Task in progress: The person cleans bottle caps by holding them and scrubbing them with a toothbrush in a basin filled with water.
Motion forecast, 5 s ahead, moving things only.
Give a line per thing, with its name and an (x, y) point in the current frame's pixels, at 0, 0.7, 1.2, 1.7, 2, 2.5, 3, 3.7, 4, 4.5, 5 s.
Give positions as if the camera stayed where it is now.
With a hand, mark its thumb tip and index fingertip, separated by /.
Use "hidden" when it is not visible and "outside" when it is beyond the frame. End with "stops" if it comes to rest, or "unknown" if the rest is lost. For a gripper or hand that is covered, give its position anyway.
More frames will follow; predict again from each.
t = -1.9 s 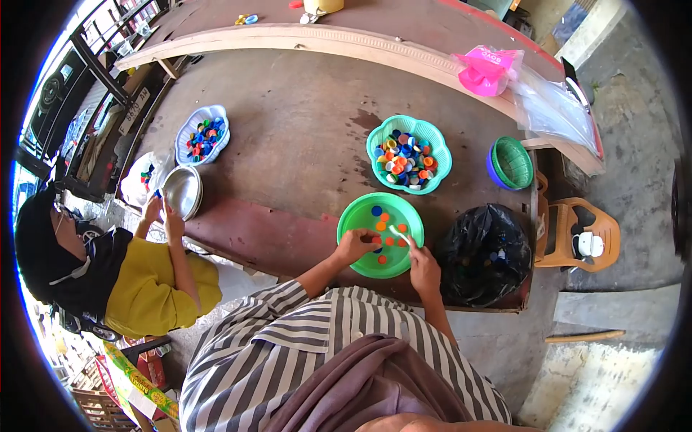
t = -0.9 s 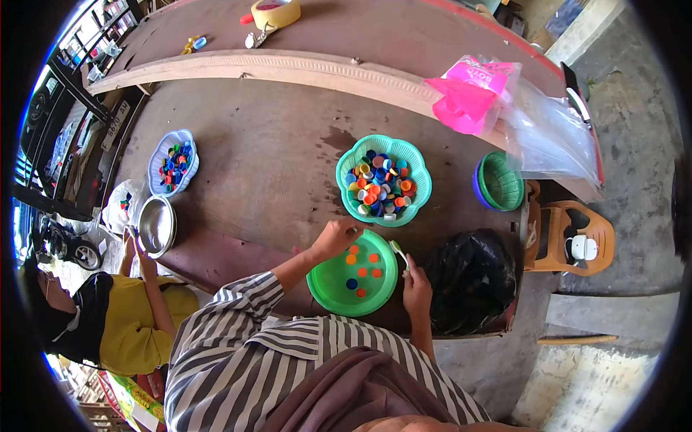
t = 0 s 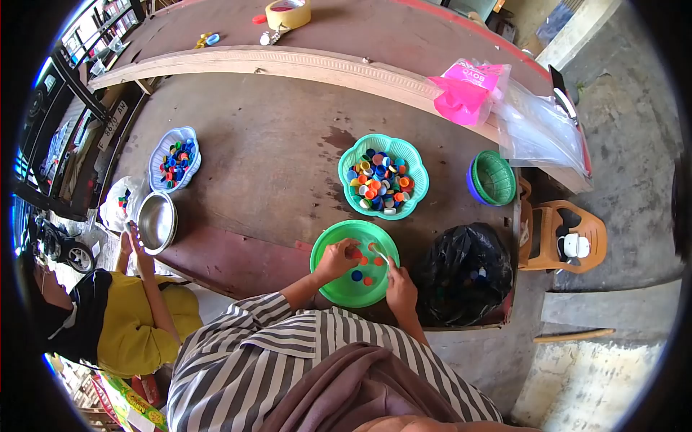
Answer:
white toothbrush: (383, 257) (369, 271) (368, 270) (365, 272) (362, 275) (361, 271) (377, 268) (383, 256) (370, 258) (373, 260) (379, 261)
orange bottle cap: (356, 254) (353, 260) (352, 260) (347, 260) (346, 263) (344, 264) (351, 267) (350, 260) (351, 257) (352, 260) (355, 263)
left hand: (360, 259)/(358, 244) (350, 259)/(356, 256) (349, 258)/(356, 255) (355, 273)/(351, 256) (355, 274)/(352, 258) (358, 275)/(355, 265) (361, 275)/(356, 265) (350, 259)/(356, 260) (347, 254)/(355, 254) (350, 257)/(353, 256) (351, 260)/(356, 259)
right hand: (388, 277)/(388, 258) (376, 290)/(376, 270) (375, 288)/(374, 269) (377, 288)/(374, 271) (373, 290)/(368, 275) (374, 288)/(369, 271) (385, 285)/(381, 269) (390, 277)/(392, 259) (376, 282)/(378, 262) (379, 283)/(383, 262) (383, 284)/(386, 263)

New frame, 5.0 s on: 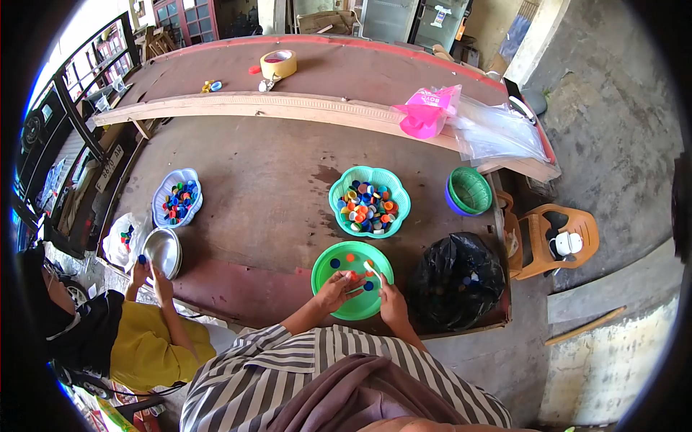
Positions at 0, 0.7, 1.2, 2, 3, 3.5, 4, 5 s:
white toothbrush: (374, 272) (364, 281) (361, 282) (388, 269) (364, 276) (359, 281) (358, 286) (370, 280)
orange bottle cap: (353, 276) (348, 275) (343, 277) (357, 210) hidden hidden hidden hidden
dark blue bottle cap: (335, 262) (335, 262) (335, 262) (335, 262) (342, 267) (337, 276) stops
left hand: (349, 273)/(353, 273) (346, 275)/(347, 275) (353, 284)/(351, 276) (366, 222)/(365, 209) (352, 277)/(349, 267) (352, 283)/(345, 268) stops
right hand: (380, 293)/(381, 274) (372, 300)/(370, 282) (377, 297)/(373, 280) (396, 285)/(395, 270) (375, 292)/(372, 276) (376, 296)/(372, 279) (373, 301)/(369, 284) (380, 297)/(377, 279)

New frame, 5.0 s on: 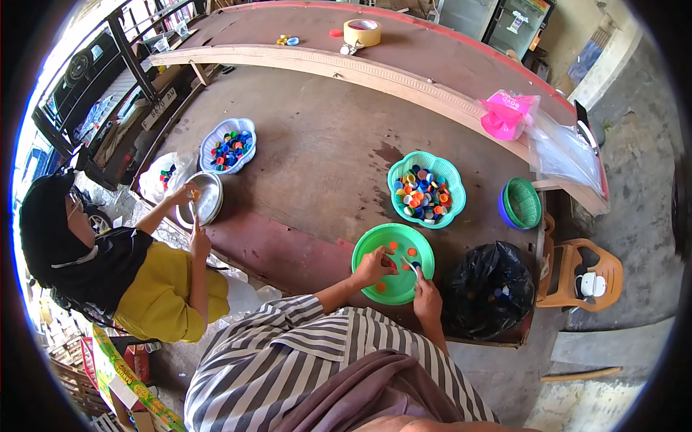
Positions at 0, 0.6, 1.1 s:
left hand: (395, 271)/(392, 253) (395, 270)/(394, 257) (389, 253)/(393, 258)

